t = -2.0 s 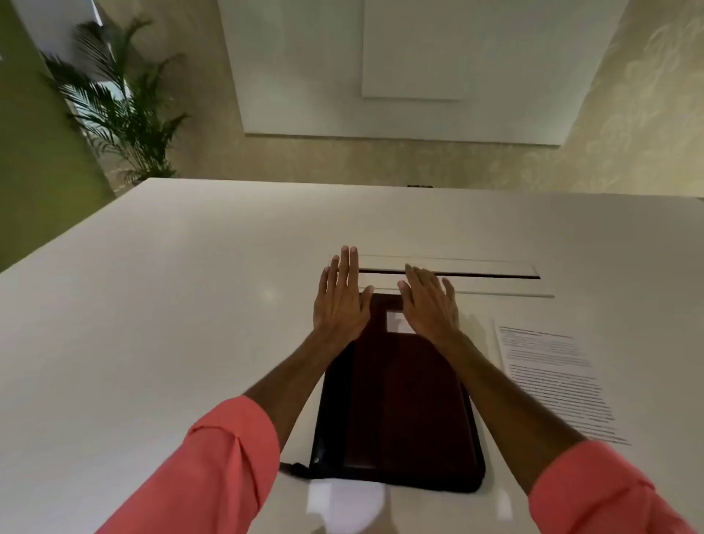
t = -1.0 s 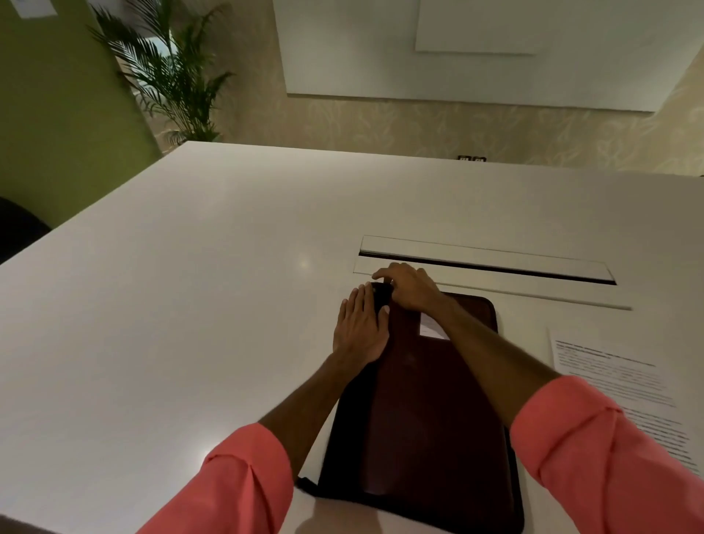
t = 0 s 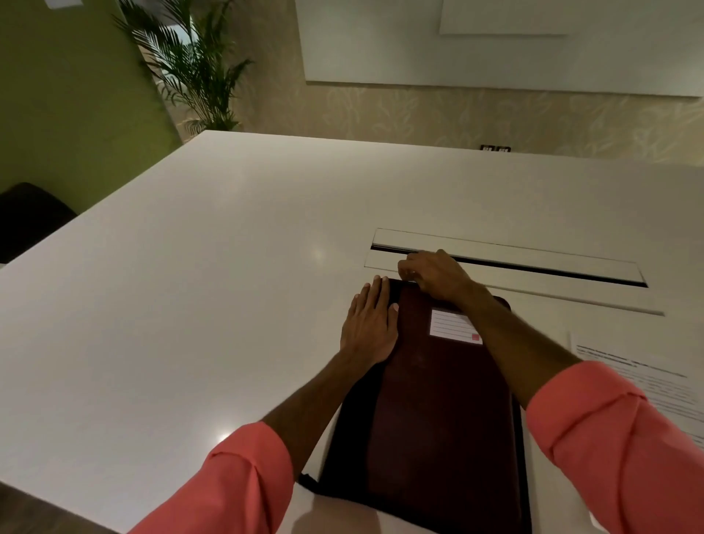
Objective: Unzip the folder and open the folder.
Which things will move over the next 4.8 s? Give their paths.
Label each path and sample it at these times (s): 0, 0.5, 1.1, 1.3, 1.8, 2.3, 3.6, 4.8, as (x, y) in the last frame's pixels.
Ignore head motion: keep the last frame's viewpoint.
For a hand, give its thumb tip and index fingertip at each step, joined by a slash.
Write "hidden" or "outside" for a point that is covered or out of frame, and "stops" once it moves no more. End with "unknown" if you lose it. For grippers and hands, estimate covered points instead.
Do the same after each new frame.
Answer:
left hand: (392, 303)/(382, 278) (393, 303)/(384, 278) (392, 302)/(382, 278) (392, 302)/(381, 278) (392, 304)/(382, 279) (392, 305)/(382, 280) (408, 379)/(401, 335) (393, 407)/(386, 354)
right hand: (418, 270)/(409, 275) (423, 274)/(415, 280) (410, 274)/(409, 278) (426, 274)/(424, 281) (474, 283)/(470, 288) (524, 310)/(519, 310) (540, 378)/(529, 373) outside

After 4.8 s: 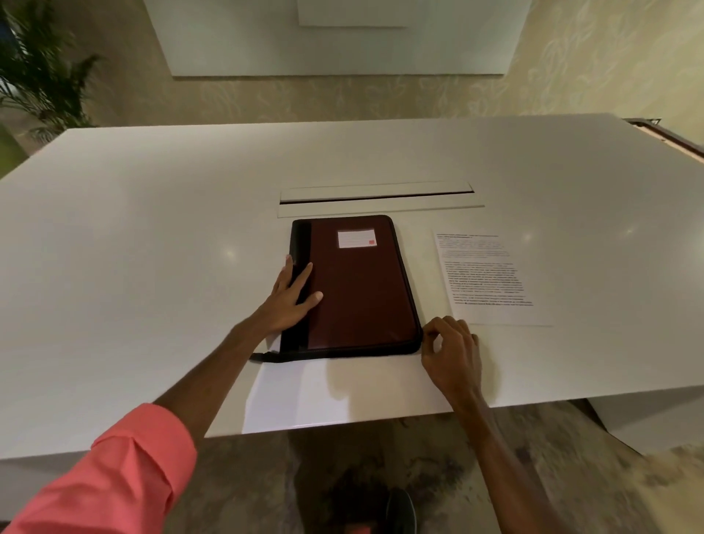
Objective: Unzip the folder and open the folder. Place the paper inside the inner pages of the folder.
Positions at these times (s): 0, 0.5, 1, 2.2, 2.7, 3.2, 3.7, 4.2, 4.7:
maroon zip folder with black trim: (347, 286) (348, 284) (349, 286) (349, 285) (347, 287) (338, 275) (288, 280) (285, 294) (284, 297)
left hand: (321, 293)/(309, 264) (321, 298)/(306, 268) (319, 302)/(304, 271) (315, 293)/(293, 265) (317, 286)/(294, 261) (343, 224)/(326, 201) (223, 204)/(227, 182) (189, 270)/(163, 238) (206, 291)/(184, 274)
right hand: (429, 344)/(426, 340) (379, 364)/(381, 363) (334, 368)/(334, 370) (321, 323)/(325, 336) (397, 289)/(407, 282) (375, 217)/(370, 216) (267, 250)/(271, 233) (270, 298)/(276, 276) (267, 301)/(273, 277)

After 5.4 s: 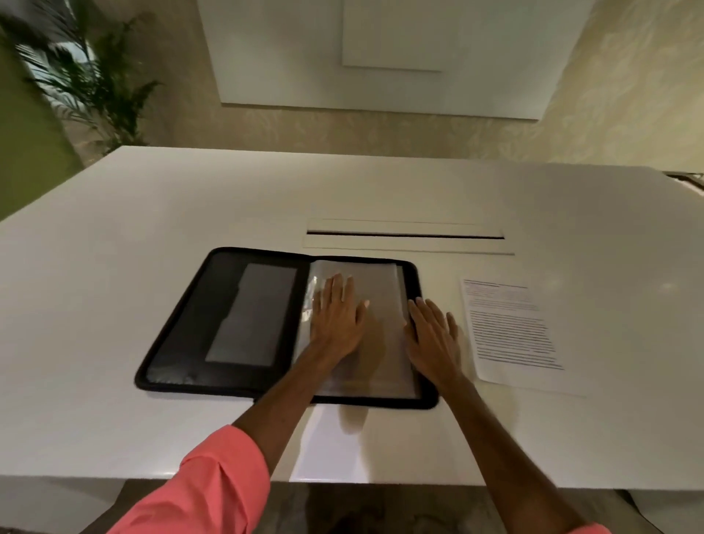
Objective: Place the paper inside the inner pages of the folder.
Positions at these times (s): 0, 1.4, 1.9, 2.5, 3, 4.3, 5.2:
printed sheet of white paper: (514, 330) (520, 329) (529, 298) (555, 270) (528, 253) (360, 251) (414, 200)
left hand: (365, 300)/(348, 275) (480, 317)/(468, 295) (494, 278)/(493, 275) (512, 266)/(509, 253) (488, 254)/(489, 247) (330, 248)/(335, 249) (339, 276)/(341, 263)
right hand: (409, 321)/(414, 299) (551, 319)/(561, 313) (565, 294)/(563, 288) (576, 282)/(572, 271) (553, 274)/(551, 265) (389, 242)/(385, 241) (433, 216)/(431, 214)

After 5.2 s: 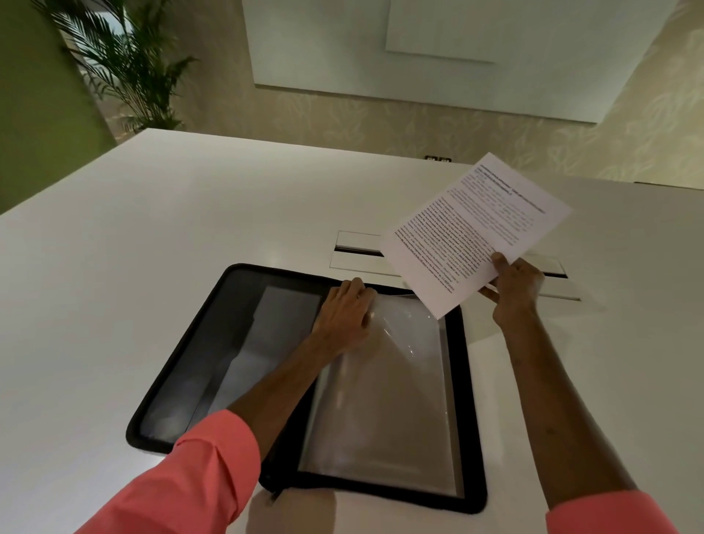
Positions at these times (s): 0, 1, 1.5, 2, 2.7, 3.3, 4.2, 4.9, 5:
printed sheet of white paper: (471, 233) (402, 203) (404, 215) (410, 237) (406, 245) (406, 245) (389, 267) (392, 294) (392, 294)
left hand: (368, 312)/(372, 296) (373, 317)/(378, 296) (373, 316)/(378, 288) (367, 301)/(376, 286) (345, 281)/(347, 278) (344, 285)/(352, 284) (364, 291)/(367, 289) (376, 298)/(379, 292) (381, 296)/(379, 291)
right hand: (492, 255)/(490, 254) (432, 224)/(426, 226) (434, 231)/(432, 231) (441, 241)/(438, 239) (439, 245)/(437, 243) (438, 249)/(436, 246) (418, 259)/(414, 255) (423, 256)/(420, 264) (428, 256)/(424, 261)

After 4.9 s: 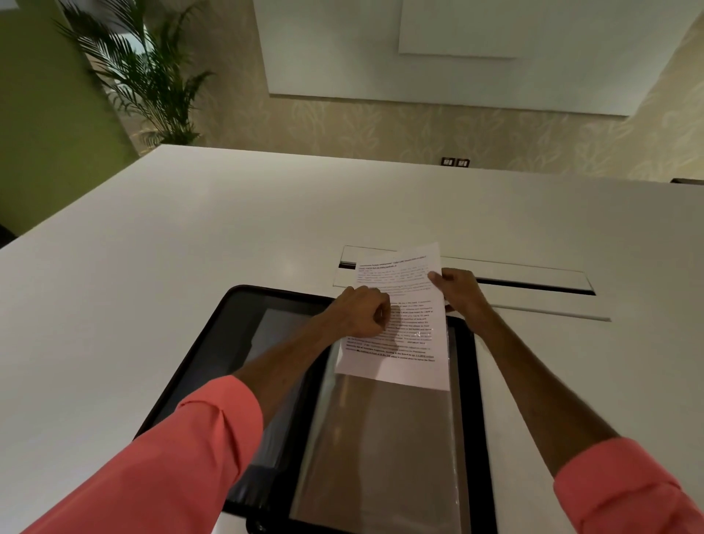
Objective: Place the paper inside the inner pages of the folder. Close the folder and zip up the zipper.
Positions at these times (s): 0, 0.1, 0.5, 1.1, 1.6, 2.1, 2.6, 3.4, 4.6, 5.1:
maroon zip folder with black trim: (316, 412) (316, 412) (316, 412) (316, 412) (316, 412) (316, 412) (316, 412) (316, 412) (289, 422) (273, 447)
printed sheet of white paper: (396, 317) (396, 317) (392, 342) (392, 366) (392, 381) (387, 409) (385, 423) (380, 431) stops
left hand: (380, 321)/(383, 314) (384, 319)/(383, 313) (389, 319)/(386, 315) (393, 318)/(394, 312) (393, 315)/(393, 309) (393, 314)/(390, 308) (387, 318)/(391, 308) (372, 328)/(377, 301) (182, 359)/(181, 348) (151, 315)/(181, 307)
right hand: (430, 275)/(428, 283) (436, 275)/(432, 280) (435, 296)/(426, 288) (439, 291)/(428, 289) (425, 303)/(418, 298) (410, 309)/(411, 311) (407, 330)/(414, 321) (430, 335)/(424, 317) (232, 394)/(240, 371) (226, 366)/(234, 349)

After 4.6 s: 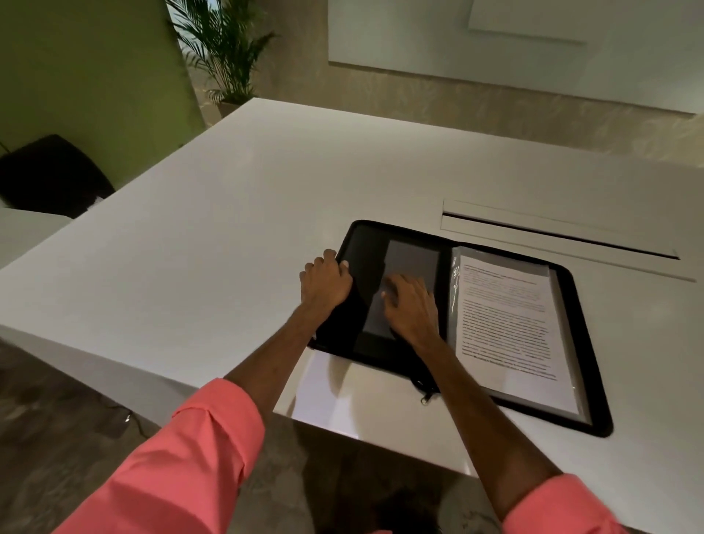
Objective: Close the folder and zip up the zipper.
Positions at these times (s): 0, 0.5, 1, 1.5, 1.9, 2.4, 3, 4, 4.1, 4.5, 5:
maroon zip folder with black trim: (442, 314) (455, 316) (517, 318) (547, 322) (534, 331) (542, 335) (546, 342) (543, 347) (542, 346) (541, 347) (537, 343)
left hand: (342, 263)/(332, 258) (338, 218)/(354, 217) (493, 223)/(501, 194) (552, 298)/(552, 268) (522, 316)/(511, 285) (511, 333)/(505, 303) (419, 367)/(446, 362) (430, 382)/(433, 380) (429, 381)/(433, 381) (428, 377)/(426, 379) (426, 379)/(421, 381)
right hand: (384, 293)/(386, 278) (399, 263)/(399, 253) (544, 204)/(513, 209) (609, 301)/(606, 307) (600, 335)/(601, 318) (563, 337)/(577, 319) (482, 383)/(483, 362) (437, 395)/(446, 401) (441, 396)/(446, 403) (460, 403)/(464, 412) (531, 419)/(540, 432)

